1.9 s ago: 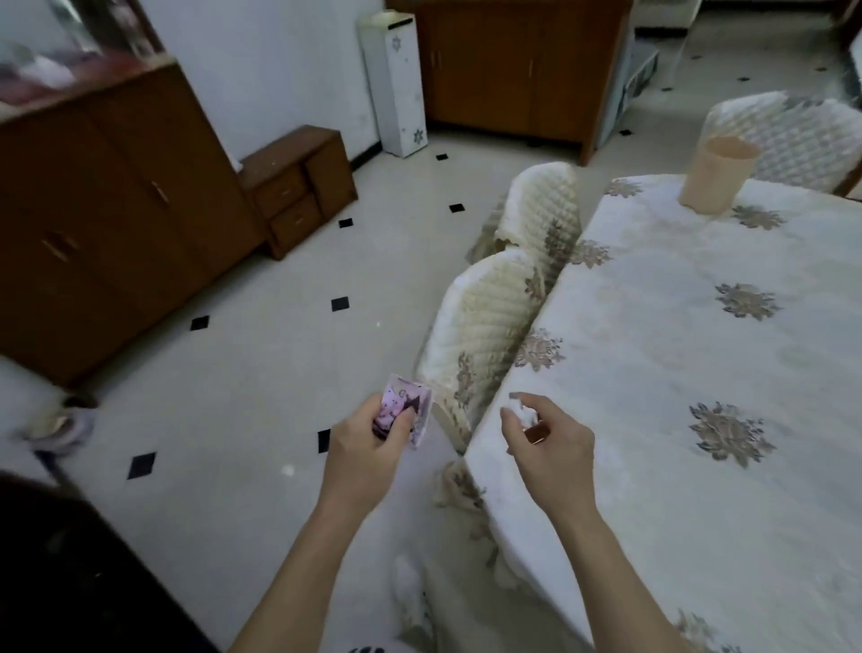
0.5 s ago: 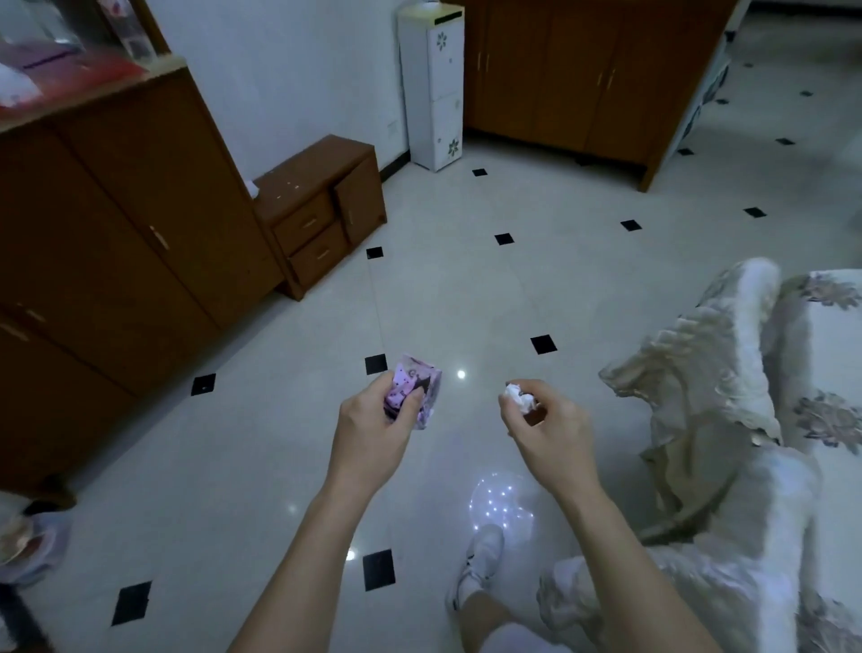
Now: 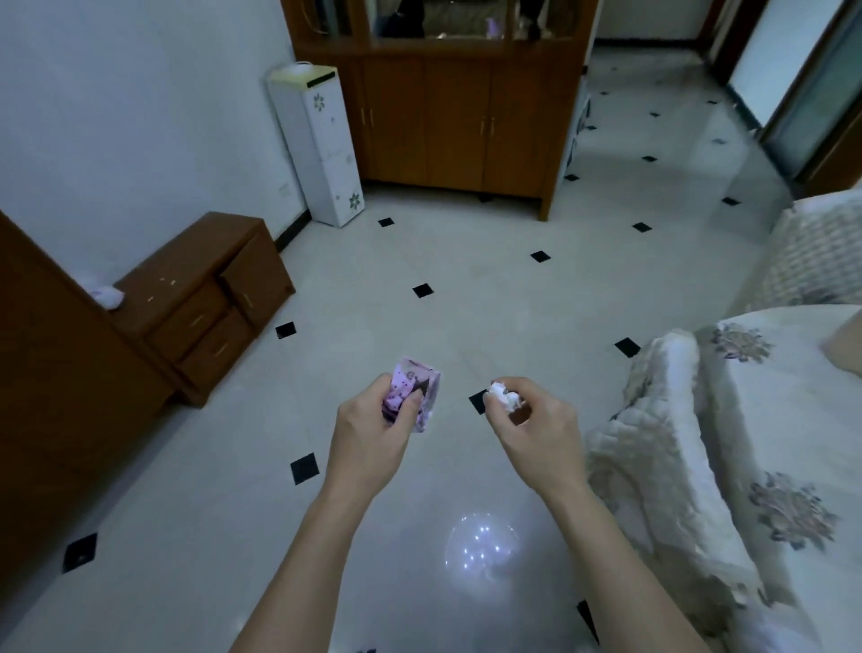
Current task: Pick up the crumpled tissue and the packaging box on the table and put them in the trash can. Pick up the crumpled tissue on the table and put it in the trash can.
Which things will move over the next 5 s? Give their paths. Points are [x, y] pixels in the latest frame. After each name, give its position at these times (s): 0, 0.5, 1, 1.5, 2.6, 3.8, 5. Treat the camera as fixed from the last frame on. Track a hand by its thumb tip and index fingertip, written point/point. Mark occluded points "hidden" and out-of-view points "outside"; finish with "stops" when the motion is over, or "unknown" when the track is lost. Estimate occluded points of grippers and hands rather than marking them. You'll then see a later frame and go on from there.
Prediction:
purple packaging box: [414, 392] [450, 273] [472, 186] [562, 150] outside outside outside
crumpled white tissue: [505, 396] [522, 293] [531, 201] [614, 177] outside outside hidden
left hand: [412, 395]/[393, 419] [449, 262]/[433, 276] [471, 169]/[458, 180] [562, 137]/[550, 143] outside/[848, 143] outside outside
right hand: [493, 399]/[492, 401] [510, 286]/[509, 287] [520, 190]/[519, 192] [605, 168]/[603, 168] outside outside outside

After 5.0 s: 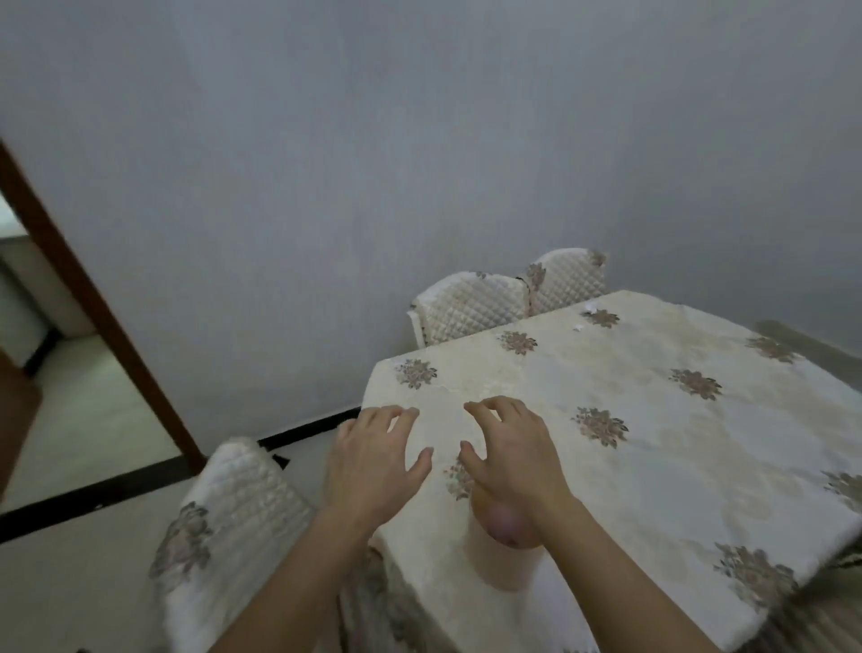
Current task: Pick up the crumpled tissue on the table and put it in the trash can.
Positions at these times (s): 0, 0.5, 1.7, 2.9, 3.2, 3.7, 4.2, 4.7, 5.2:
left hand: [429, 448]/[413, 418] [102, 637]/[57, 600] outside [169, 281]/[176, 274] [243, 257]/[252, 252] [314, 235]/[328, 233] [399, 225]/[407, 225] [469, 224]/[477, 224] [547, 237]/[558, 238]
right hand: [465, 448]/[471, 416] [188, 585]/[187, 532] outside [194, 289]/[209, 278] [261, 265]/[275, 256] [324, 244]/[338, 241] [412, 239]/[425, 236] [484, 242]/[494, 240] [544, 256]/[556, 257]

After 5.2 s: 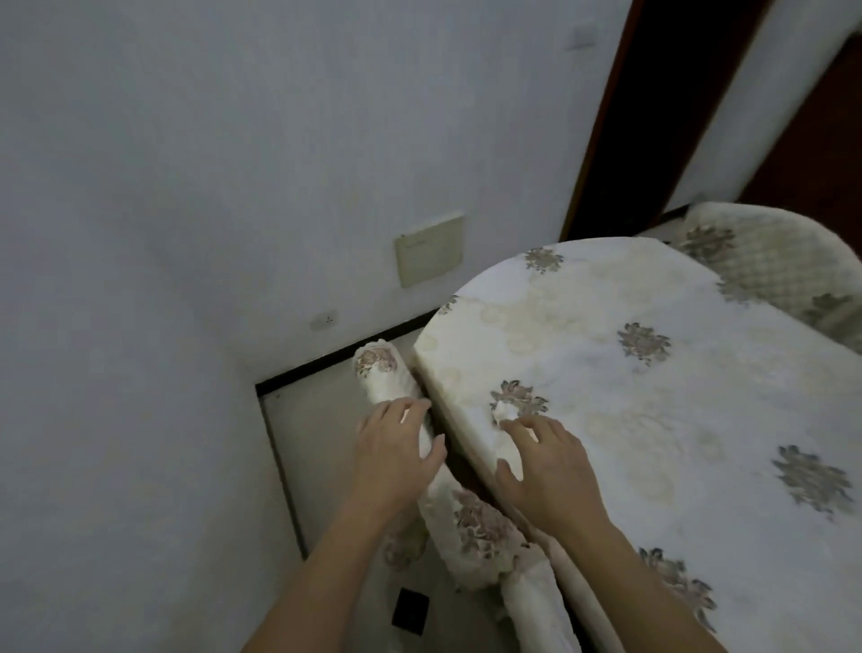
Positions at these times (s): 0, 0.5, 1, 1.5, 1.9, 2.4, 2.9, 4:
crumpled white tissue: [505, 412] [505, 412] [505, 412] [519, 420] [520, 413] [576, 376] [658, 395] outside
small crumpled white tissue: [566, 451] [566, 451] [566, 451] [567, 446] [577, 452] [639, 413] [739, 455] outside
left hand: [439, 437]/[426, 409] [530, 403]/[527, 382] [523, 417]/[531, 391] [510, 434]/[531, 410] [512, 420]/[521, 409] [582, 384]/[583, 383] [677, 407]/[664, 414] outside
right hand: [504, 467]/[506, 436] [608, 465]/[623, 441] [587, 453]/[602, 436] [561, 445]/[574, 441] [570, 445]/[572, 445] [634, 409]/[630, 406] [734, 452]/[734, 438] outside

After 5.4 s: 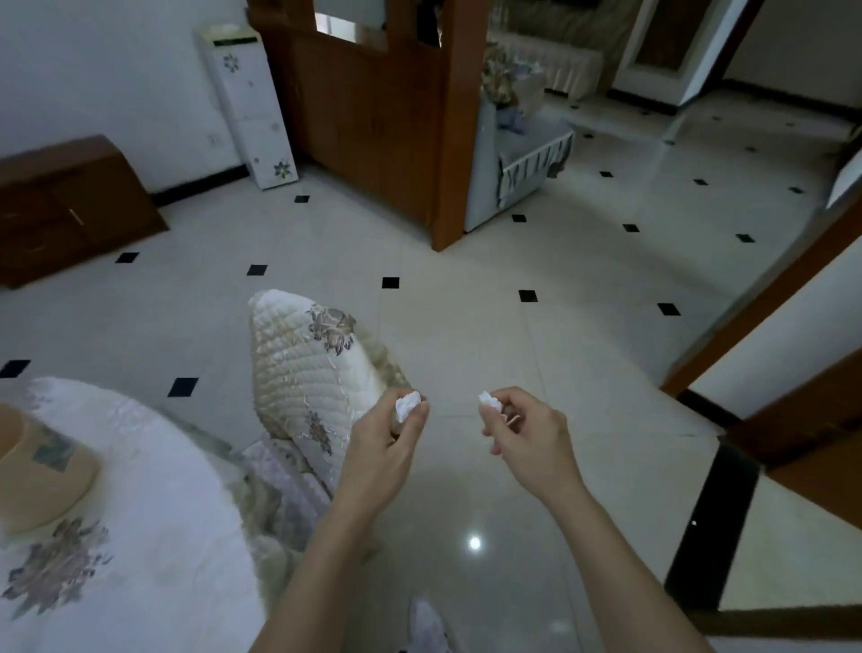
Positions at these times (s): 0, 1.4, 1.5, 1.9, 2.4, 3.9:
crumpled white tissue: [407, 405] [346, 174] [326, 174] [216, 159] [94, 198] outside
small crumpled white tissue: [489, 401] [371, 160] [353, 159] [244, 139] [101, 174] outside
left hand: [423, 404]/[424, 415] [351, 171]/[354, 177] [331, 172]/[334, 177] [221, 156]/[225, 165] [97, 194]/[109, 199] outside
right hand: [483, 402]/[484, 417] [369, 160]/[375, 169] [351, 159]/[358, 168] [241, 140]/[250, 148] [102, 177]/[114, 180] outside

